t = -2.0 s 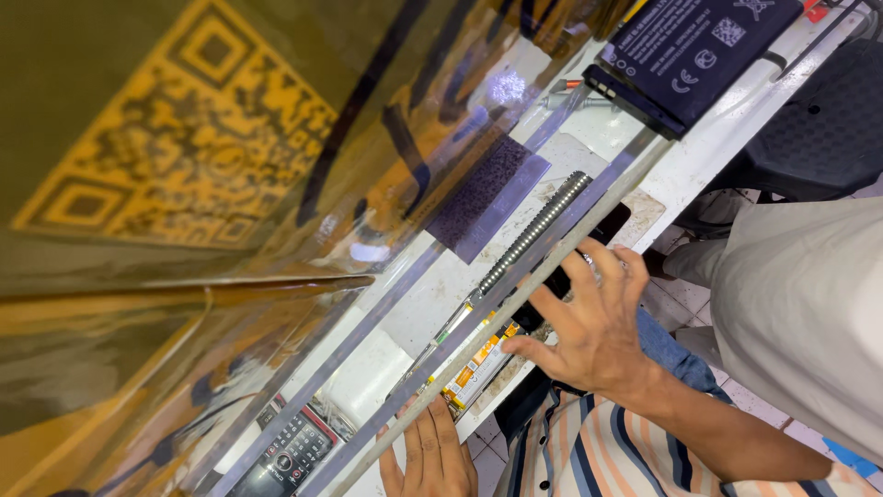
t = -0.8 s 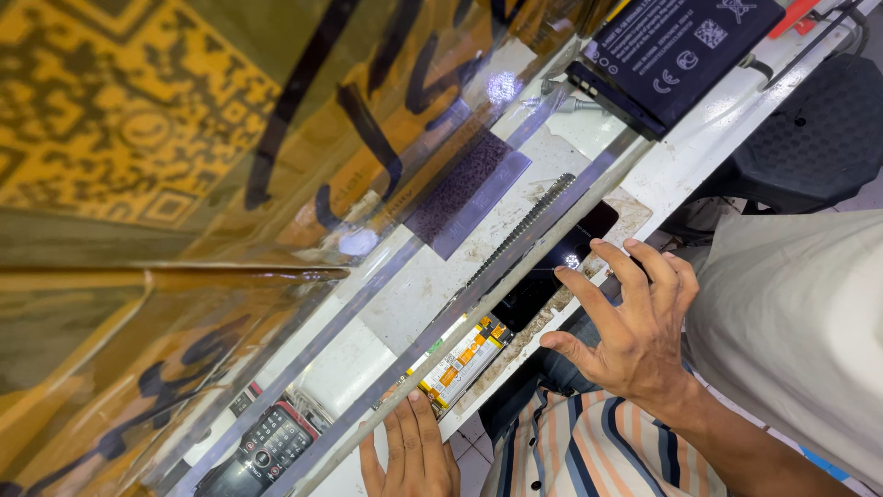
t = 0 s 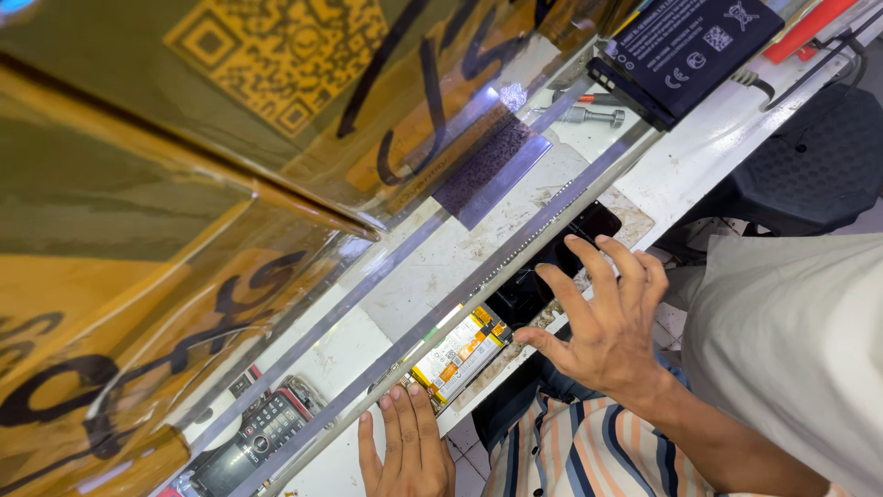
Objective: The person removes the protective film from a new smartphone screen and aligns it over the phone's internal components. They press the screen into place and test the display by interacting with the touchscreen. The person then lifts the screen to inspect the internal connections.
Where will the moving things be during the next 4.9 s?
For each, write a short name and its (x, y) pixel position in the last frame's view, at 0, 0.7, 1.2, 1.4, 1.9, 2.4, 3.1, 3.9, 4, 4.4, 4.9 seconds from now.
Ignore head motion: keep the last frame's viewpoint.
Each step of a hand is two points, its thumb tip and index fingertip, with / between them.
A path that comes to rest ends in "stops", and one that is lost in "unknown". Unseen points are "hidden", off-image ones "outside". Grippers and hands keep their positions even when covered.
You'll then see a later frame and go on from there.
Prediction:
opened phone body with exposed battery: (441, 362) (447, 364) (449, 363) (449, 364) (452, 359) (451, 360) (452, 357) (462, 352) (463, 350) (452, 347) (449, 346)
left hand: (424, 425)/(413, 390) (424, 422)/(413, 389) (424, 419)/(416, 387) (424, 416)/(415, 388) (426, 415)/(417, 386) (428, 410)/(417, 385) (432, 404)/(423, 380) (439, 402)/(432, 371) (439, 400)/(431, 370) (444, 413)/(434, 377) (447, 414)/(437, 381)
right hand: (513, 336)/(545, 269) (520, 328)/(551, 259) (521, 354)/(547, 286) (519, 343)/(542, 272) (512, 320)/(537, 244) (522, 382)/(539, 303) (591, 311)/(603, 251) (653, 256)/(664, 189) (641, 256)/(653, 190) (610, 308)/(608, 242) (620, 304)/(627, 227)

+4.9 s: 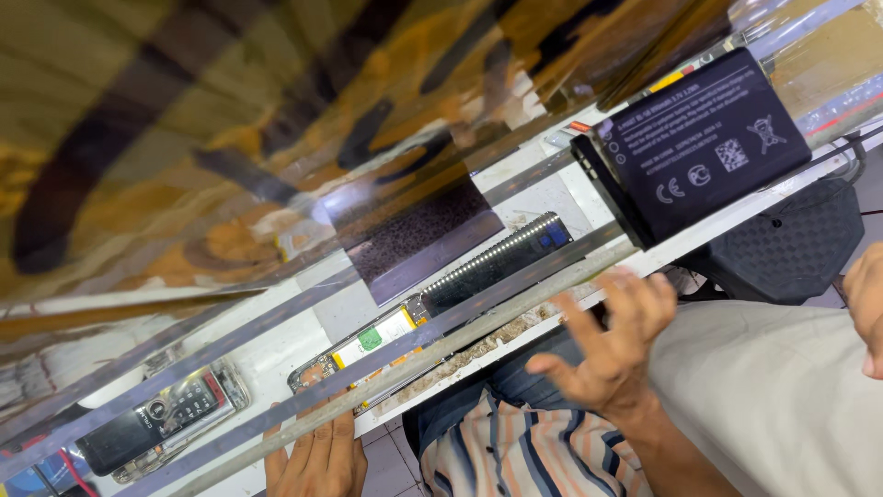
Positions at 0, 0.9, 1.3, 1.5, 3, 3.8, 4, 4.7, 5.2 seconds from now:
right hand: (528, 369)/(561, 289) (479, 382)/(487, 296) (554, 403)/(589, 316) (650, 316)/(825, 301) (520, 402)/(530, 318) (533, 377)/(536, 300) (585, 371)/(684, 330) (656, 308)/(798, 283) (613, 305)/(667, 244)

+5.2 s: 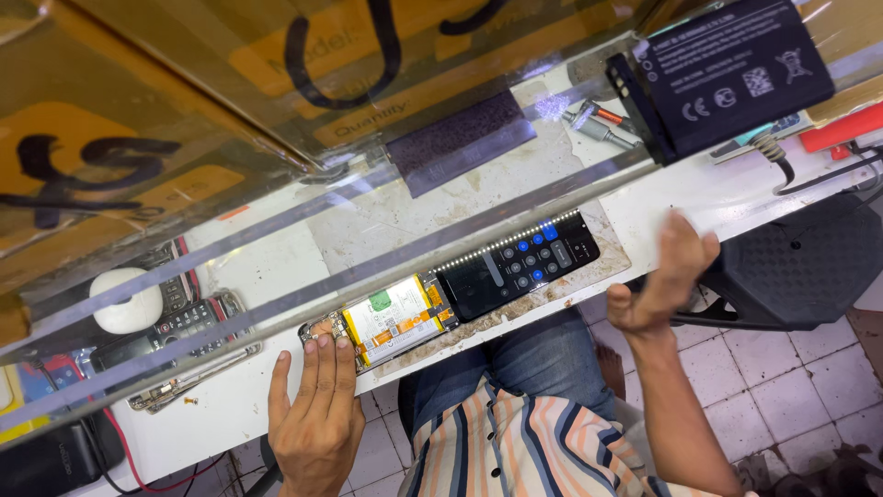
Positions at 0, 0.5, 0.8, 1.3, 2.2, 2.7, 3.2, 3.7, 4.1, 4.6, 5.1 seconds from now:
left hand: (335, 386)/(343, 343) (345, 383)/(354, 337) (348, 381)/(360, 332) (350, 374)/(358, 326) (337, 373)/(340, 345) (342, 368)/(343, 335) (346, 369)/(350, 338) (347, 364)/(349, 334) stops
right hand: (614, 290)/(674, 233) (627, 293)/(659, 229) (634, 286)/(659, 225) (638, 284)/(653, 224) (602, 284)/(642, 233) (596, 291)/(632, 241) (532, 329)/(549, 281) (539, 318)/(569, 274) (533, 324)/(562, 274) stops

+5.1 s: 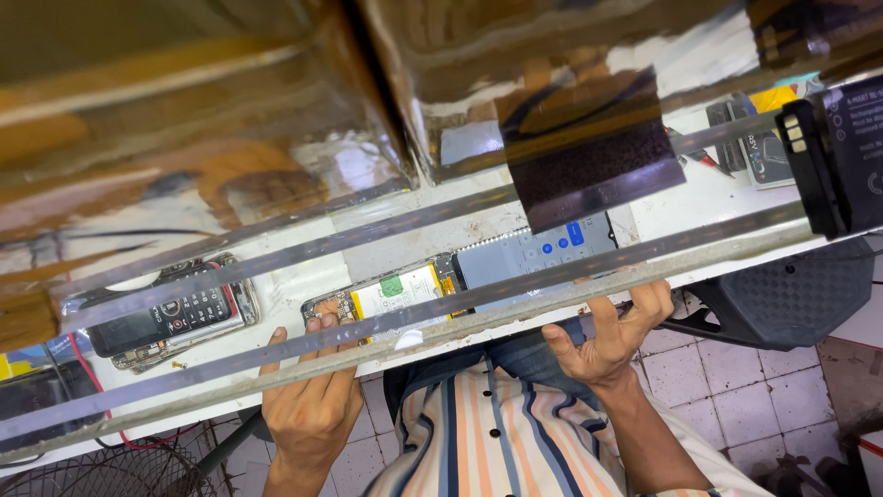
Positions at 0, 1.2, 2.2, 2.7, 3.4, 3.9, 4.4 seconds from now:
right hand: (540, 334)/(572, 287) (487, 356)/(514, 306) (631, 308)/(674, 262) (464, 364)/(477, 295) (481, 368)/(498, 296) (583, 322)/(615, 263) (502, 361)/(522, 291)

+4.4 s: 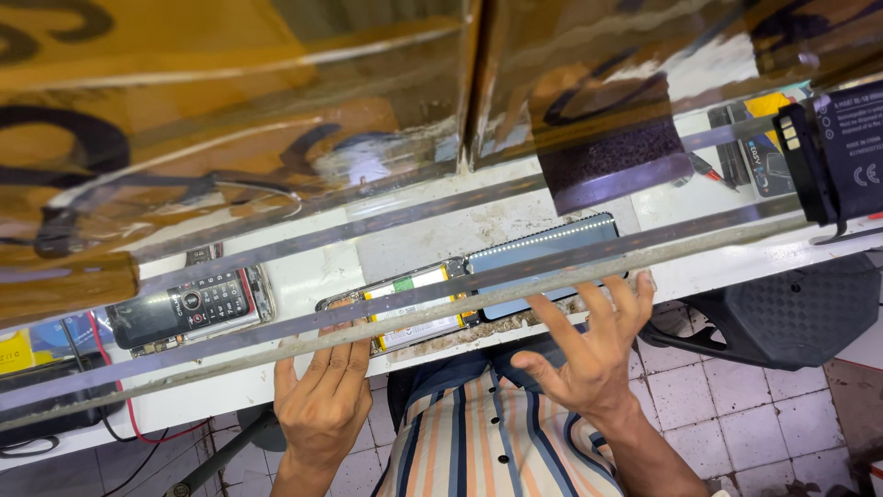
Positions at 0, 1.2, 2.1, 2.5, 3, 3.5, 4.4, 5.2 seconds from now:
right hand: (512, 360)/(532, 293) (587, 313)/(621, 268) (565, 336)/(577, 288) (541, 302)/(569, 237) (550, 319)/(574, 267) (527, 373)/(531, 309) (573, 326)/(601, 271) (582, 317)/(618, 266)

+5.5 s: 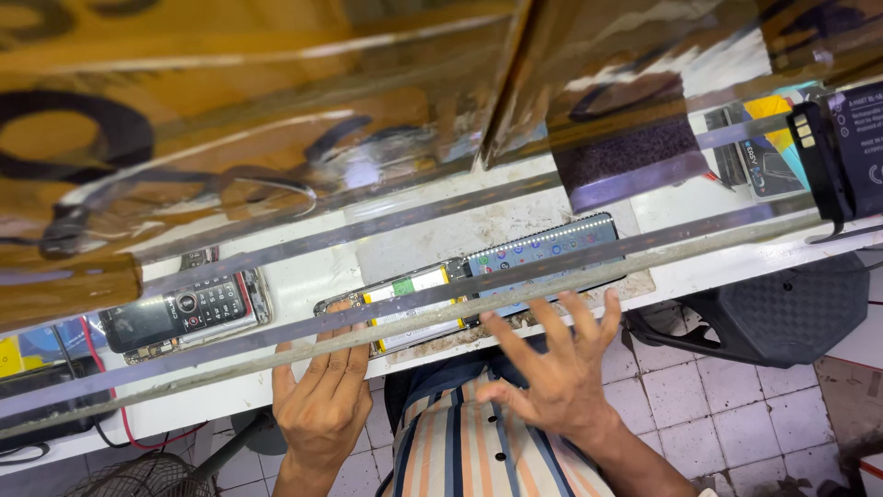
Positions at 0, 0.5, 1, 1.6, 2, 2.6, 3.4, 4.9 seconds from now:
right hand: (480, 395)/(494, 313) (485, 385)/(506, 306) (518, 345)/(555, 276) (601, 315)/(644, 262) (438, 443)/(445, 359) (624, 325)/(685, 273) (552, 338)/(606, 265) (494, 348)/(525, 278)

